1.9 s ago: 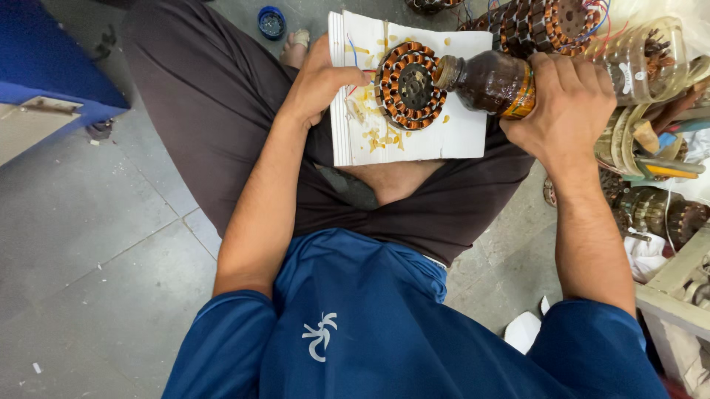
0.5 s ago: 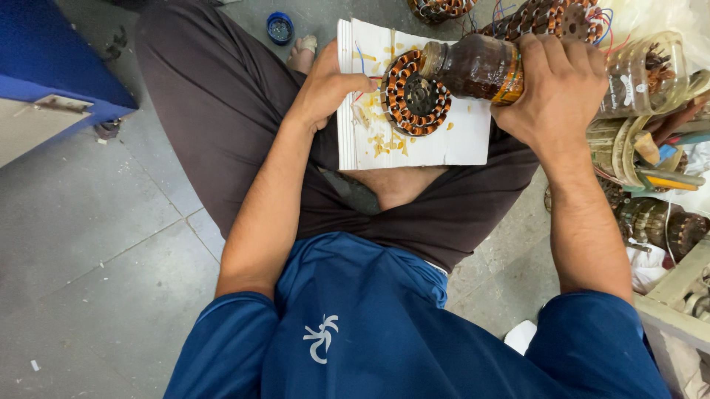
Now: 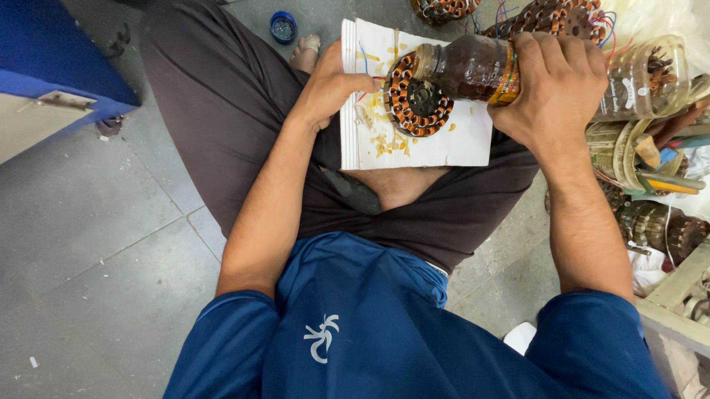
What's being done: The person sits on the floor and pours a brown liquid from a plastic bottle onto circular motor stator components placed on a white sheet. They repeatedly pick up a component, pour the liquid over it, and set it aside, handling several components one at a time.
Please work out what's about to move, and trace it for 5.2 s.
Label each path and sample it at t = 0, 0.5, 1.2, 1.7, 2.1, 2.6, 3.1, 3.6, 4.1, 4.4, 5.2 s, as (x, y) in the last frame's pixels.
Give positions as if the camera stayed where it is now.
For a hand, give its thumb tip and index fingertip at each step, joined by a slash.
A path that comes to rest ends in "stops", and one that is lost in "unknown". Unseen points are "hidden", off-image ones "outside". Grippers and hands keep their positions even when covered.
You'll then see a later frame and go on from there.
plastic bottle of brown liquid: (491, 70) (484, 80) (481, 95) (485, 107) (484, 111) (484, 123) (495, 135) (505, 139) (515, 135) (521, 129) (527, 108)
right hand: (518, 91)/(524, 49) (505, 95)/(517, 59) (499, 106)/(508, 68) (506, 112)/(511, 81) (501, 117)/(509, 86) (504, 127)/(509, 99) (506, 151)/(519, 113) (513, 152)/(526, 118) (523, 156)/(538, 117) (531, 149)/(547, 115) (536, 128)/(552, 97)

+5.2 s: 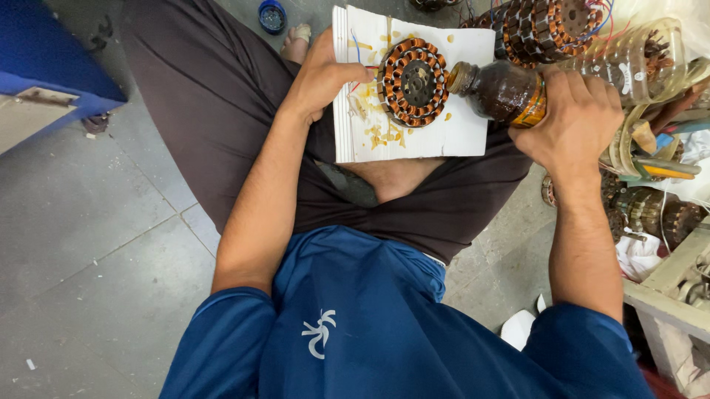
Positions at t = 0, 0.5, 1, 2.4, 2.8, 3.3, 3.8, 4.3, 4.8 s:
plastic bottle of brown liquid: (519, 96) (515, 82) (508, 70) (477, 52) (471, 58) (462, 73) (460, 90) (466, 107) (475, 119)
right hand: (529, 117)/(544, 85) (527, 107)/(544, 71) (522, 98)/(539, 61) (499, 79)/(503, 38) (499, 83)/(499, 41) (487, 91)/(494, 51) (480, 104)/(489, 64) (481, 119)/(490, 83) (492, 136)/(496, 95)

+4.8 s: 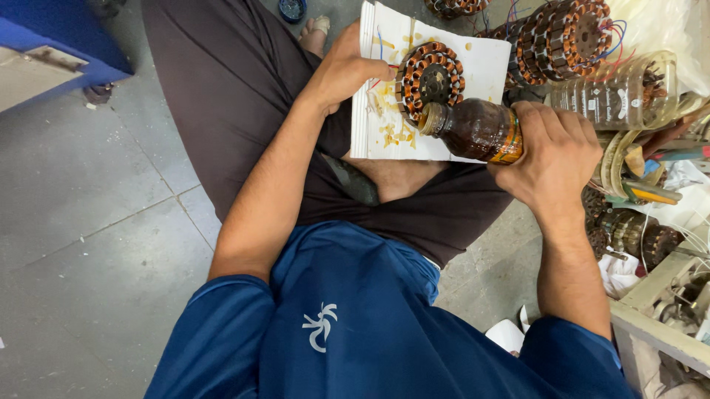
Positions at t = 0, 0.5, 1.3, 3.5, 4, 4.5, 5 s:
plastic bottle of brown liquid: (494, 132) (509, 140) (557, 182) (546, 170) (551, 168) (567, 174) (575, 173)
copper-wound motor stator: (430, 84) (432, 83) (465, 102) hidden hidden hidden hidden
copper-wound motor stator: (457, 2) (457, 2) (457, 2) (457, 2) (457, 2) outside outside
left hand: (389, 74)/(400, 37) (388, 67)/(392, 29) (431, 157)/(500, 54) unknown
right hand: (508, 150)/(518, 111) (508, 161)/(532, 123) (512, 176)/(563, 168) (503, 160)/(552, 145) (504, 158)/(554, 142) (528, 162)/(570, 146) (538, 162)/(577, 147)

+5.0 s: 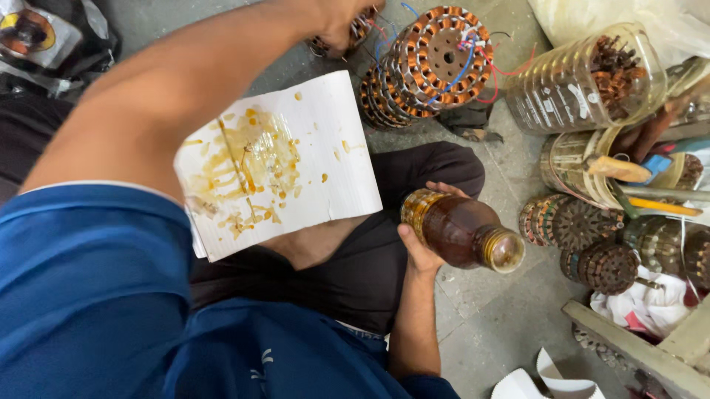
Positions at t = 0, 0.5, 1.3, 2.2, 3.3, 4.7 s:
plastic bottle of brown liquid: (455, 228) (461, 234) (450, 240) (452, 284) (268, 198) (296, 208)
copper-wound motor stator: (346, 22) (269, 83) (242, 189) (239, 179) (243, 166) (243, 168)
stained white paper pad: (277, 166) (277, 166) (277, 166) (280, 159) (293, 149) (295, 151)
left hand: (329, 56)/(357, 25) (284, 148)/(254, 62) (253, 244)/(213, 151) (170, 187)/(204, 177) (202, 174)/(212, 143) (201, 177)/(214, 151)
right hand: (401, 226)/(460, 191) (406, 229)/(468, 199) (394, 237)/(462, 214) (387, 263)/(484, 256) (286, 209)/(264, 174) (310, 225)/(297, 189)

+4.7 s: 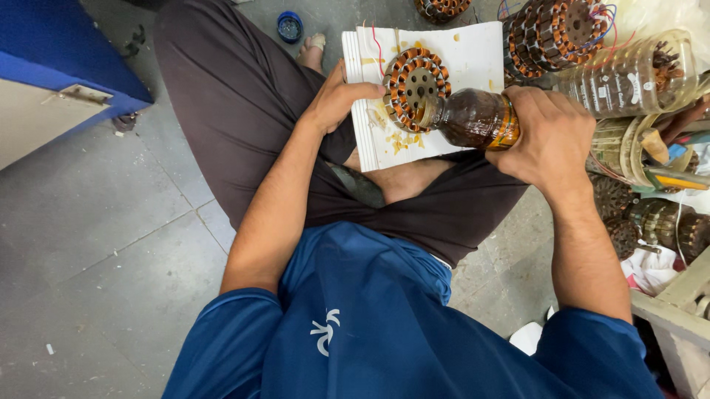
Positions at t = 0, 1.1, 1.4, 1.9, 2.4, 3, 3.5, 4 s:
plastic bottle of brown liquid: (491, 120) (504, 122) (508, 119) (514, 114) (515, 104) (514, 91) (510, 77) (506, 67)
right hand: (494, 138)/(510, 98) (507, 140)/(523, 102) (511, 137)/(528, 101) (521, 136)/(534, 97) (518, 127)/(537, 85) (520, 110)/(539, 80) (519, 100)/(537, 66) (519, 91)/(534, 52)

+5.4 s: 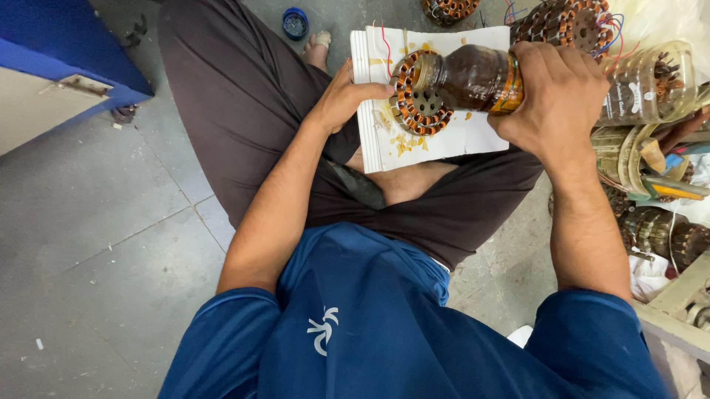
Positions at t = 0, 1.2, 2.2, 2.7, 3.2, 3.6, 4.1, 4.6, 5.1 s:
plastic bottle of brown liquid: (494, 80) (495, 112) (494, 132) (503, 135) (512, 139) (508, 134) (504, 133) (517, 134) (527, 121)
right hand: (510, 97)/(520, 57) (511, 123)/(520, 87) (501, 146)/(515, 110) (509, 148)/(523, 115) (519, 158)/(534, 124) (515, 150)/(530, 118) (518, 149)/(530, 117) (529, 150)/(542, 123) (537, 140)/(551, 116)

